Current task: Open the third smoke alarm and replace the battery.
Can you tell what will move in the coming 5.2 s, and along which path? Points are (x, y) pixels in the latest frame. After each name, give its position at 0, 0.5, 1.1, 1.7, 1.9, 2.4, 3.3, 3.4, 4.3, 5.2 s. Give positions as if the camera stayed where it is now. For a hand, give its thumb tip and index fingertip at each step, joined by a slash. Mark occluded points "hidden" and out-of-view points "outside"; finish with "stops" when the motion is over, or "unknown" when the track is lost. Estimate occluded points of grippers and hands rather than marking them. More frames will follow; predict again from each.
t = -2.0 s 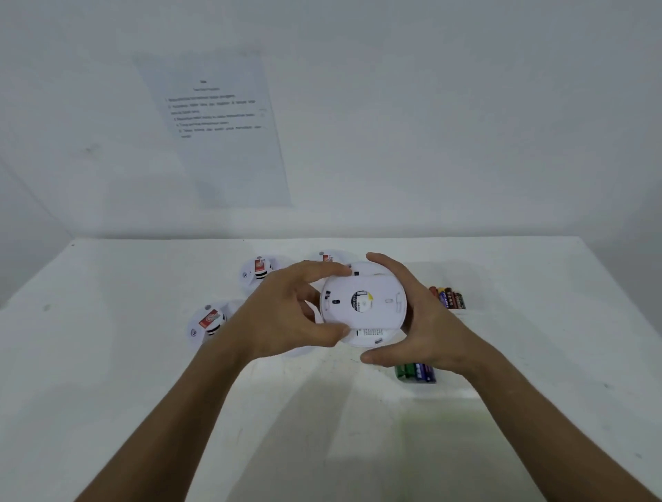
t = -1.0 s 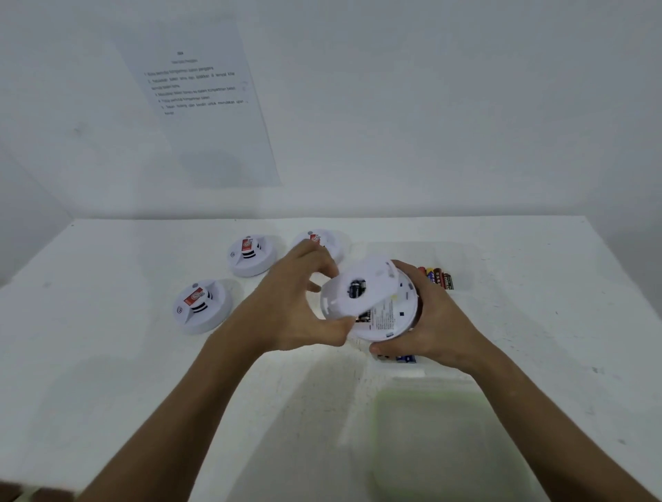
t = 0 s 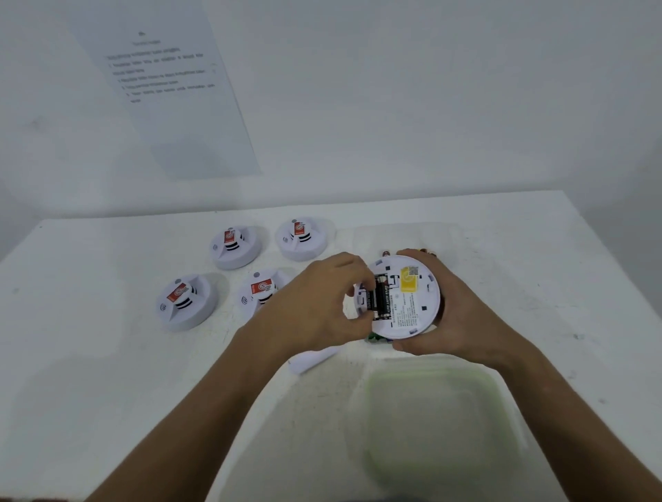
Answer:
white round smoke alarm: (399, 297) (403, 301) (444, 286) (490, 291) (488, 290) (477, 293) (448, 289) (450, 288) (497, 288) (482, 287)
black AA battery: (370, 299) (375, 301) (413, 281) (401, 310) (406, 325) (408, 332) stops
black AA battery: (383, 297) (386, 301) (429, 284) (474, 287) (473, 287) (461, 290) (432, 284) (435, 282) (415, 309) (420, 320)
left hand: (374, 314)/(376, 289) (381, 321)/(384, 279) (423, 293)/(412, 286) (404, 309)/(410, 300) (391, 305)/(392, 315) (420, 283)/(429, 271) (434, 295)/(436, 269) (439, 295)/(440, 268) (422, 305)/(421, 291) (393, 250)/(384, 233)
right hand: (392, 344)/(391, 265) (403, 347)/(395, 265) (432, 335)/(440, 256) (475, 340)/(489, 259) (475, 339)/(488, 259) (464, 344)/(475, 259) (432, 334)/(447, 252) (435, 327)/(448, 250) (481, 336)/(495, 255) (468, 335)/(482, 254)

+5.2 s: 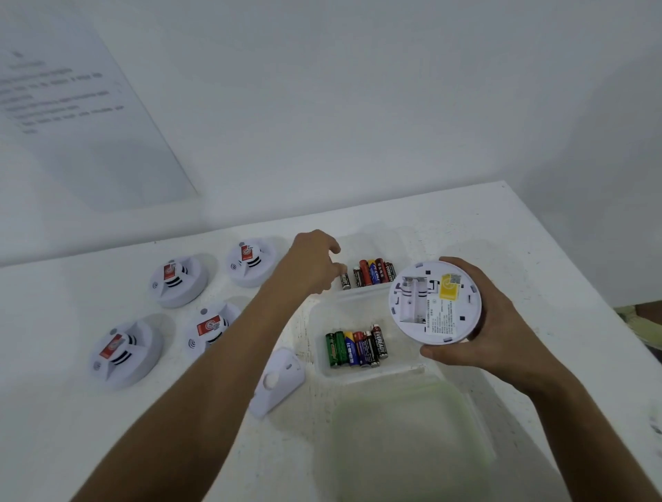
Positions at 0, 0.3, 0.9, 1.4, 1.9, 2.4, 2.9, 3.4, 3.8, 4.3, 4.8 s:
white round smoke alarm: (435, 302) (440, 300) (433, 298) (423, 298) (420, 298) (433, 282) (431, 294) (421, 292) (400, 294) (362, 317) (350, 325)
white smoke alarm back plate: (275, 382) (275, 382) (275, 382) (275, 382) (275, 382) (275, 382) (275, 382) (275, 382) (275, 382) (275, 382) (263, 391)
black and red Eveready battery: (344, 279) (346, 281) (350, 240) (401, 274) (405, 294) (418, 279) (415, 289) (404, 289) (381, 294) (340, 323) (327, 334)
black and red Eveready battery: (358, 277) (358, 277) (358, 277) (358, 277) (358, 277) (358, 277) (356, 272) (367, 265) (369, 290) (330, 318) (320, 330)
left hand: (346, 267)/(336, 249) (349, 274)/(344, 269) (359, 254)/(355, 236) (407, 279)/(403, 250) (403, 342)/(407, 266) (358, 252)/(351, 234) (362, 276)/(354, 274) (387, 266)/(390, 246) (379, 311)/(377, 295) (343, 331)/(320, 271) (276, 376)/(254, 336)
right hand: (426, 357)/(432, 267) (432, 355)/(437, 266) (425, 353)/(430, 265) (413, 348)/(417, 262) (414, 344)/(413, 263) (423, 331)/(427, 251) (422, 345)/(426, 263) (410, 343)/(414, 260) (389, 347)/(393, 266) (359, 374)/(354, 280) (348, 387)/(340, 291)

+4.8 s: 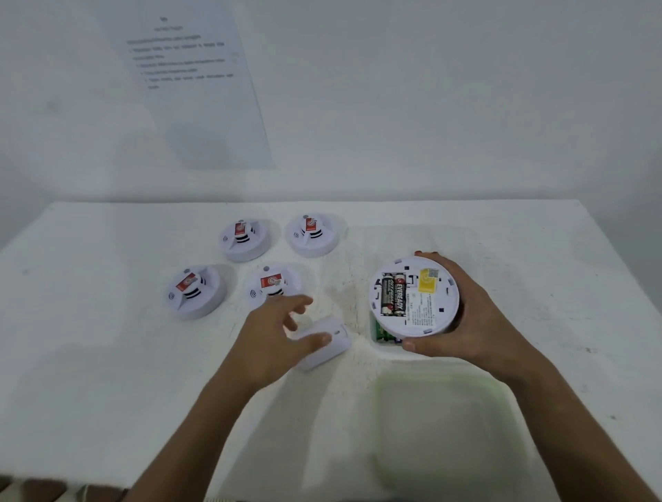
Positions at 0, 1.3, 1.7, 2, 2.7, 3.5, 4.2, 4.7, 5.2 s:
white round smoke alarm: (414, 297) (390, 311) (388, 311) (391, 315) (410, 302) (387, 319) (381, 319) (380, 314) (380, 311)
white smoke alarm back plate: (319, 343) (388, 305) (385, 307) (388, 311) hidden hidden hidden hidden hidden
left hand: (332, 333)/(315, 295) (380, 342)/(373, 276) (385, 337)/(379, 280) (367, 348)/(384, 286) (380, 339)/(379, 261) (381, 364)/(383, 279) (375, 365)/(378, 280) (376, 361)/(372, 266) (380, 350)/(381, 273)
right hand: (403, 353)/(409, 265) (385, 362)/(387, 272) (381, 361)/(384, 271) (387, 363)/(381, 275) (397, 352)/(403, 263) (383, 374)/(384, 271) (381, 370)/(381, 278) (380, 364)/(380, 270) (382, 360)/(383, 269)

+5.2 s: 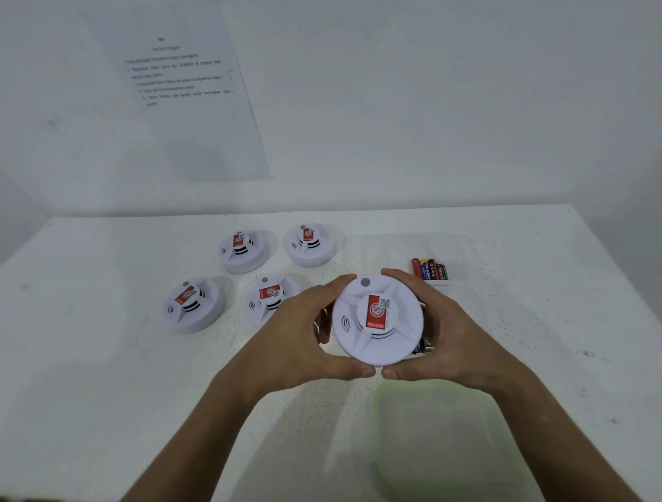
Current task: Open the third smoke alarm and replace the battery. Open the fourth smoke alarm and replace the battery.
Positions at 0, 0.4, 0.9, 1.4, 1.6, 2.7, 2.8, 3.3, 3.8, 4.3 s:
white round smoke alarm: (378, 320) (377, 316) (374, 315) (371, 315) (370, 316) (190, 261) (168, 245) (173, 253) stops
left hand: (379, 360)/(378, 283) (378, 359)/(374, 278) (376, 359)/(369, 274) (374, 360)/(363, 275) (373, 362)/(362, 276) (176, 302)/(172, 231) (158, 284)/(150, 221) (163, 276)/(160, 252) (164, 261)/(164, 241) (223, 273)/(233, 242)
right hand: (382, 369)/(380, 278) (382, 365)/(382, 275) (380, 364)/(377, 276) (379, 365)/(375, 275) (379, 367)/(374, 276) (192, 302)/(198, 236) (169, 281)/(173, 222) (169, 276)/(187, 238) (171, 265)/(191, 223) (234, 279)/(252, 247)

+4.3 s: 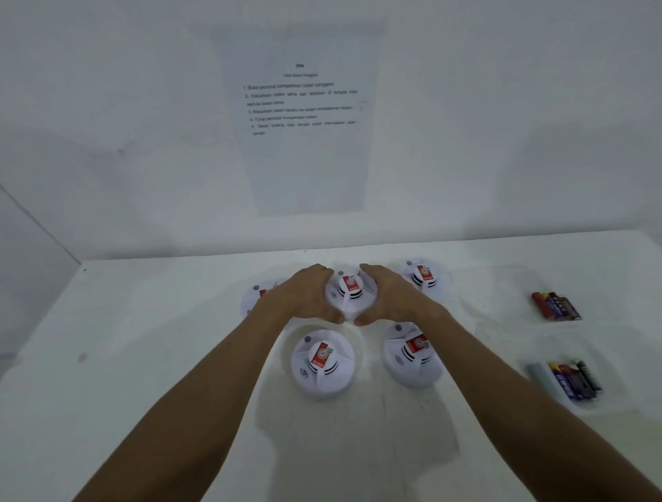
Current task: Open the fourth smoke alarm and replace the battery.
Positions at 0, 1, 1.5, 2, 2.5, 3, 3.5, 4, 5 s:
white round smoke alarm: (351, 290) (557, 318) (596, 346) (599, 342) (595, 339) (607, 352) (644, 344) outside outside
white smoke alarm back plate: hidden (593, 322) (640, 352) (650, 352) (569, 354) (560, 413) (625, 409) stops
blue and yellow AA battery: hidden hidden hidden hidden (627, 344) (644, 362) outside outside outside
left hand: (344, 320)/(337, 282) (556, 352)/(545, 289) (608, 386)/(580, 327) (622, 382)/(581, 327) (567, 385)/(517, 347) (552, 402)/(508, 356) (639, 365)/(611, 330) (657, 353)/(648, 319) (628, 338)/(621, 328)
right hand: (356, 326)/(361, 287) (572, 377)/(549, 278) (599, 401)/(587, 311) (601, 389)/(587, 307) (613, 393)/(588, 307) (637, 414)/(589, 319) outside/(629, 308) outside/(658, 307) outside

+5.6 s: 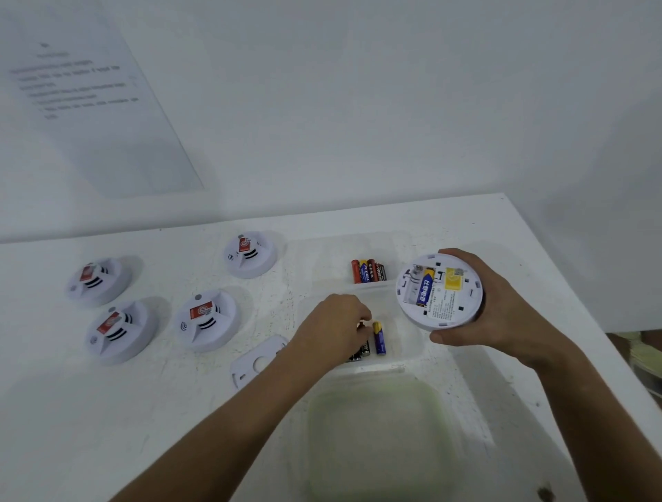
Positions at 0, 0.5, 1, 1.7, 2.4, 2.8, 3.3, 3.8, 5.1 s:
white round smoke alarm: (440, 291) (420, 296) (409, 300) (439, 292) (443, 288) (441, 287) (430, 283) (430, 284) (447, 280)
blue and yellow AA battery: (425, 288) (406, 295) (394, 296) (371, 327) (373, 334) stops
red AA battery: (356, 271) (356, 271) (356, 271) (356, 271) (356, 271) (354, 269) (393, 242) (416, 275) (433, 273)
left hand: (371, 322)/(367, 320) (399, 306)/(407, 276) (407, 320)/(392, 279) (385, 322)/(371, 312) (358, 261)/(348, 247) (360, 272)/(350, 265) (397, 245)/(394, 226) (421, 306)/(423, 249) (378, 273)/(372, 264)
right hand: (435, 343)/(432, 260) (418, 348)/(411, 261) (405, 343)/(398, 260) (436, 343)/(429, 261) (440, 338)/(434, 255) (439, 335)/(432, 254) (424, 332)/(422, 251) (425, 332)/(420, 252) (443, 328)/(439, 253)

